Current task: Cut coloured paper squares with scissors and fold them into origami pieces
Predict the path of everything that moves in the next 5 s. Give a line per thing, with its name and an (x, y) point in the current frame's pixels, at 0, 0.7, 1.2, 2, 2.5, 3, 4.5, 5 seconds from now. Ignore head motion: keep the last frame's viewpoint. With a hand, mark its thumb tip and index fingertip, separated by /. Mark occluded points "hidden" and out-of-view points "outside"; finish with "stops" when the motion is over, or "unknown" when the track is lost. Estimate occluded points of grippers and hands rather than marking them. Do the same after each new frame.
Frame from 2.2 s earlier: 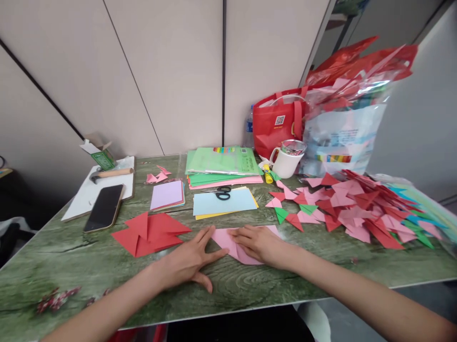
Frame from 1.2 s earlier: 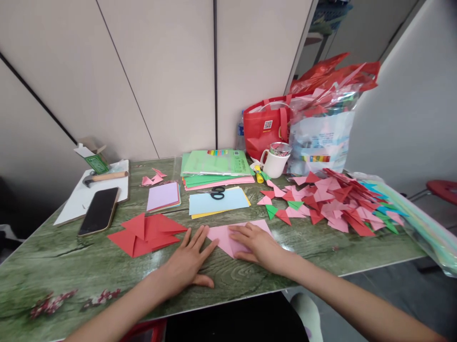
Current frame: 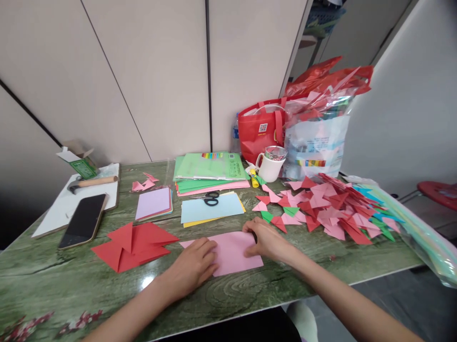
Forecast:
pink origami paper: (227, 253) (214, 255) stops
left hand: (216, 265)/(217, 261) (204, 266)/(232, 258) (209, 267)/(233, 265) (206, 266)/(233, 269) stops
right hand: (247, 252)/(245, 236) (245, 268)/(229, 255) (250, 269)/(235, 256) (252, 263)/(242, 262) stops

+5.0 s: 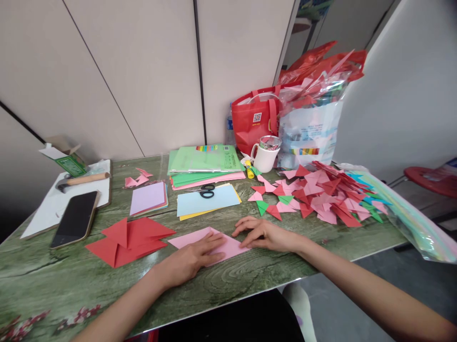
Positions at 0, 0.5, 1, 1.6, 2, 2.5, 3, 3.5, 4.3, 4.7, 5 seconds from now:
pink origami paper: (211, 245) (210, 245) (209, 244) (211, 246) (210, 246) (210, 247) (208, 248) (204, 248) (151, 219) (137, 235) (137, 235)
light blue origami paper: (207, 200) (207, 200) (207, 200) (207, 200) (207, 200) (207, 200) (207, 200) (207, 200) (207, 200) (207, 200) (194, 203)
left hand: (205, 258)/(229, 258) (206, 259)/(230, 258) (210, 257)/(231, 258) (208, 257)/(226, 260) (205, 256)/(225, 259) (211, 259)/(228, 259) (212, 260)/(228, 257) (171, 219)/(178, 215) (94, 202)/(69, 207) (97, 195)/(74, 193) (167, 202)/(169, 200)
right hand: (246, 249)/(238, 251) (247, 248)/(240, 251) (242, 263)/(227, 258) (244, 258)/(232, 249) (262, 268)/(248, 258) (242, 252)/(232, 246) (224, 237)/(215, 234) (218, 238)/(217, 230) (164, 214)/(166, 210) (204, 209)/(201, 202) (217, 210)/(213, 208)

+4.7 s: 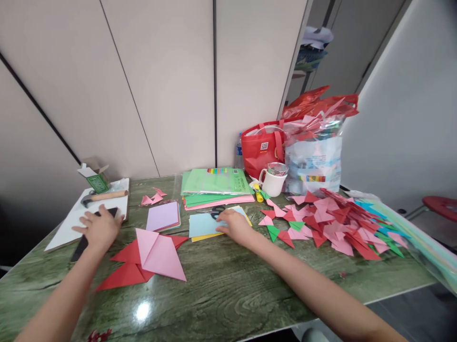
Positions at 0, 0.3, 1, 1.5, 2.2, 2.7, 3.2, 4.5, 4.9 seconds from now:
light blue origami paper: (209, 223) (212, 222) (214, 226) (230, 260) (244, 262) (245, 261) (246, 262) (242, 260) (242, 259)
left hand: (124, 210)/(105, 207) (185, 221)/(185, 219) (196, 249)/(190, 231) (200, 268)/(209, 266) (212, 272)/(221, 263) (209, 277)/(223, 265) (222, 286)/(225, 261) (218, 276)/(225, 263) (217, 277)/(225, 264)
right hand: (218, 229)/(215, 222) (230, 231)/(226, 230) (233, 239)/(230, 240) (254, 274)/(253, 276) (223, 268)/(222, 262) (229, 257)/(224, 253) (234, 256)/(225, 255) stops

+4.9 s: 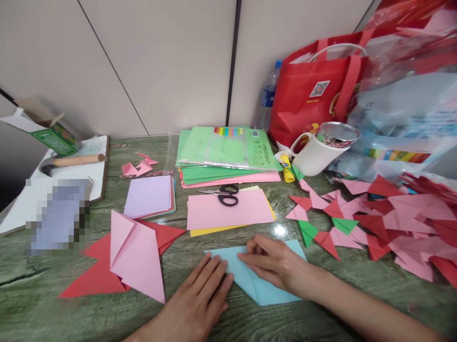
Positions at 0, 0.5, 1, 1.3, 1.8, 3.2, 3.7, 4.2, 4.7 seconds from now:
light blue origami paper: (260, 275) (260, 275) (260, 275) (260, 274) (261, 274) (268, 278) (266, 279) (247, 274) (241, 291)
left hand: (222, 298)/(234, 278) (220, 298)/(235, 276) (219, 296)/(235, 277) (216, 295)/(235, 276) (219, 294)/(228, 263) outside/(260, 312) outside/(247, 301) outside/(229, 300) (235, 273)/(244, 252)
right hand: (251, 265)/(239, 261) (251, 264)/(239, 260) (251, 264)/(239, 261) (251, 264)/(240, 262) (251, 264)/(241, 262) (244, 297)/(240, 265) (290, 258)/(282, 239) (276, 259)/(275, 256) (283, 323)/(257, 296)

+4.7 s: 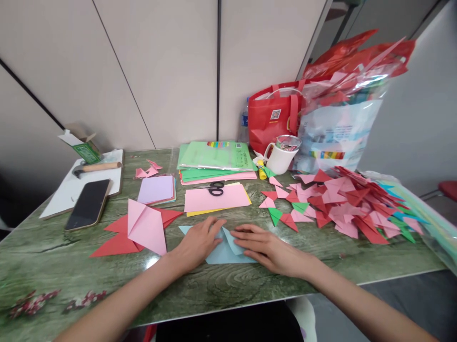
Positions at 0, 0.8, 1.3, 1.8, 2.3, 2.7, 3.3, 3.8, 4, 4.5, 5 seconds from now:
left hand: (218, 238)/(225, 224) (218, 237)/(222, 233) (224, 245)/(223, 231) (221, 243)/(222, 231) (224, 249)/(223, 231) stops
right hand: (245, 257)/(230, 244) (239, 259)/(226, 248) (242, 249)/(228, 244) (241, 253)/(229, 249) stops

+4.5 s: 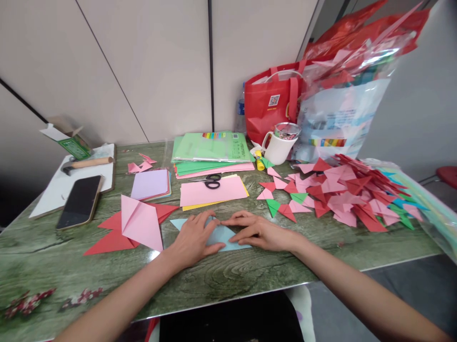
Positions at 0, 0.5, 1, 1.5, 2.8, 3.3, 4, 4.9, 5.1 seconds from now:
left hand: (220, 244)/(219, 225) (220, 243)/(220, 225) (219, 241)/(220, 225) (219, 243)/(220, 225) (218, 243)/(227, 231) stops
right hand: (239, 245)/(228, 244) (239, 246)/(228, 244) (239, 246)/(228, 245) (238, 247)/(228, 245) (245, 248)/(233, 244) stops

